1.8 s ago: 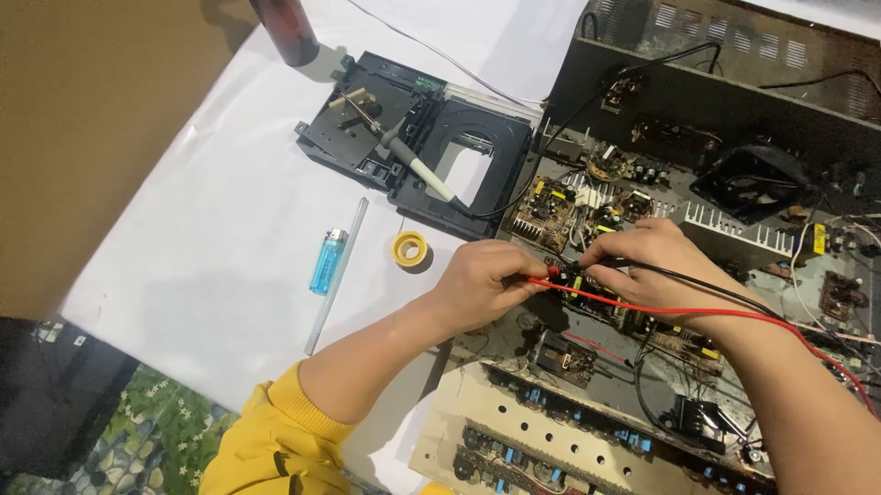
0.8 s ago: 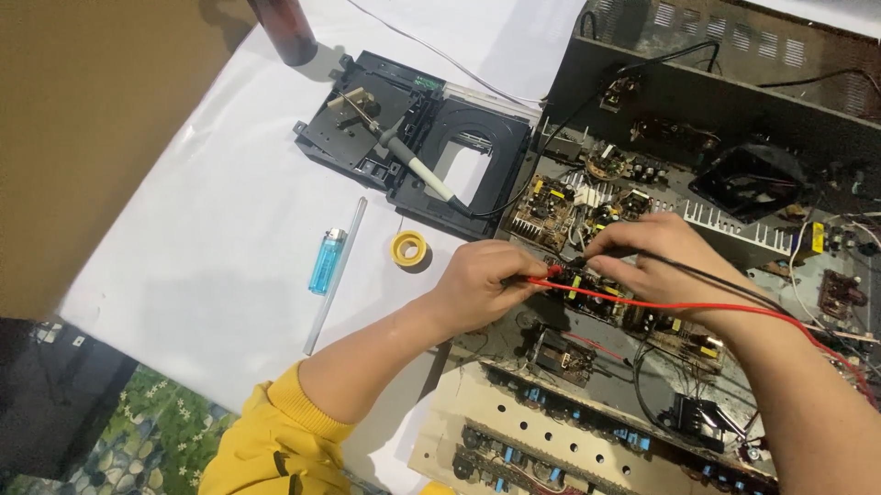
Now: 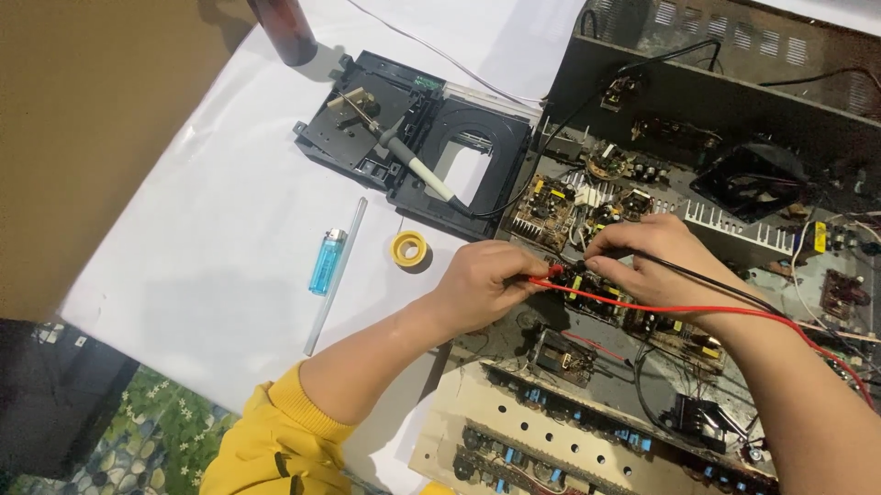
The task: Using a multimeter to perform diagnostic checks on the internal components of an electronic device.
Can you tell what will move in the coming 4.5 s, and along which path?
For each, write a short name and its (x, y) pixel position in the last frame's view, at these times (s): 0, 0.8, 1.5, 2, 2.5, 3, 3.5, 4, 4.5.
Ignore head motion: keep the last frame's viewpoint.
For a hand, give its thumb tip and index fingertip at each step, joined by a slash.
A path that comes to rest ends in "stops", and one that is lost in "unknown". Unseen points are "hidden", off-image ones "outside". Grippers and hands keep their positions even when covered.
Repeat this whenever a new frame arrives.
red multimeter probe with lead: (540, 278) (541, 275) (545, 271) (568, 252) (569, 254) (569, 255) (570, 257) (569, 261) (576, 255)
black multimeter probe with lead: (597, 257) (599, 256) (612, 250) (610, 246) (613, 248) (606, 253) (605, 253) (597, 256) (621, 247)
left hand: (539, 283)/(543, 275) (554, 284)/(549, 276) (551, 279)/(549, 265) (574, 262)/(572, 254) (577, 263)/(574, 254) (575, 264)/(571, 256) (569, 264)/(573, 256) (570, 268)/(574, 262) (591, 265)/(581, 255)

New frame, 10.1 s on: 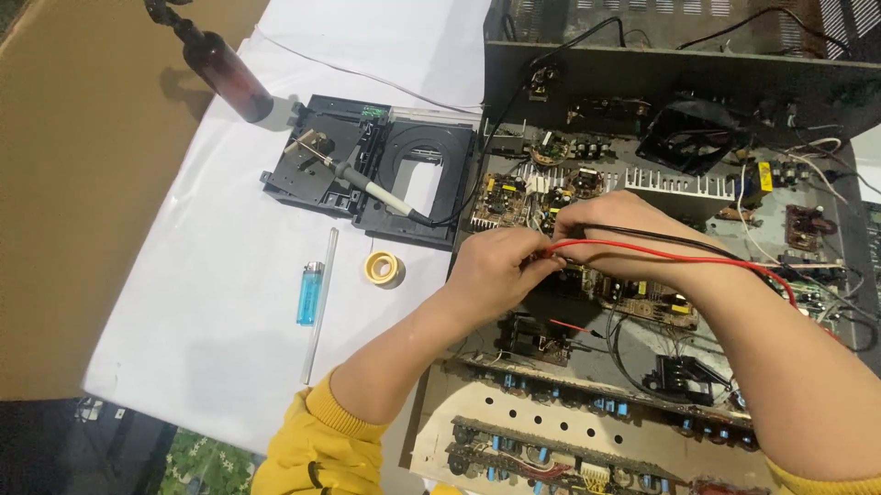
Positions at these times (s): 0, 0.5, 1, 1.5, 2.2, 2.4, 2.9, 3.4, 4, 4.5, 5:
red multimeter probe with lead: (548, 252) (545, 251) (544, 251) (545, 252) (543, 253) (544, 256) (546, 259) (529, 261) stops
black multimeter probe with lead: (574, 231) (575, 231) (576, 229) (579, 229) (603, 222) (602, 224) (593, 231) (595, 236) (590, 241) stops
left hand: (555, 257)/(547, 252) (555, 256)/(547, 249) (552, 258)/(541, 252) (551, 259)/(540, 254) (559, 262)/(537, 259) (562, 267)/(536, 264) (563, 268)/(535, 266) (544, 277)/(519, 268) stops
right hand: (557, 243)/(573, 252) (559, 239)/(572, 251) (565, 244)/(572, 252) (562, 240)/(564, 251) (582, 244)/(587, 257) (581, 248)/(591, 259) (574, 254)/(584, 265) (574, 259)/(581, 266) (580, 263)/(585, 270) (577, 266)/(592, 269) (576, 266)/(582, 268)

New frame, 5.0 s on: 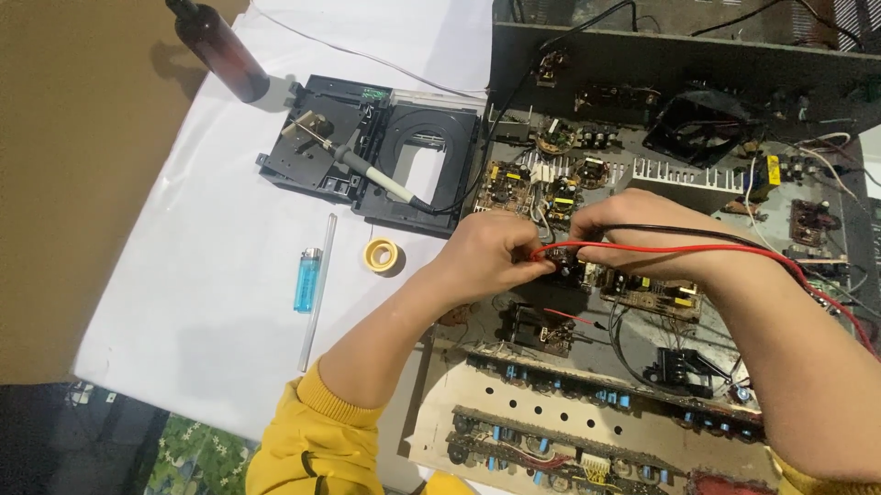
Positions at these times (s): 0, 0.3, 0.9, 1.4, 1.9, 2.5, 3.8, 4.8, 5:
red multimeter probe with lead: (535, 253) (526, 244) (542, 278) (549, 269) (545, 276) (541, 274) (540, 281) (542, 283) (555, 290)
black multimeter probe with lead: (592, 234) (594, 230) (591, 233) (595, 230) (616, 248) (617, 287) (612, 287) (624, 282) (622, 289)
left hand: (553, 266)/(522, 259) (544, 257)/(515, 253) (557, 288)/(521, 279) (554, 284)/(532, 280) (553, 287)/(531, 283) (550, 287)/(525, 282) (548, 284)/(525, 284) (555, 291)/(529, 286) (565, 296)/(535, 294)
right hand: (582, 257)/(587, 259) (586, 252)/(599, 258) (583, 252)/(577, 256) (583, 254)/(580, 255) (601, 265)/(595, 263) (603, 295)/(584, 280) (606, 296)/(605, 284) (620, 287)/(622, 279) (612, 291)/(614, 288)

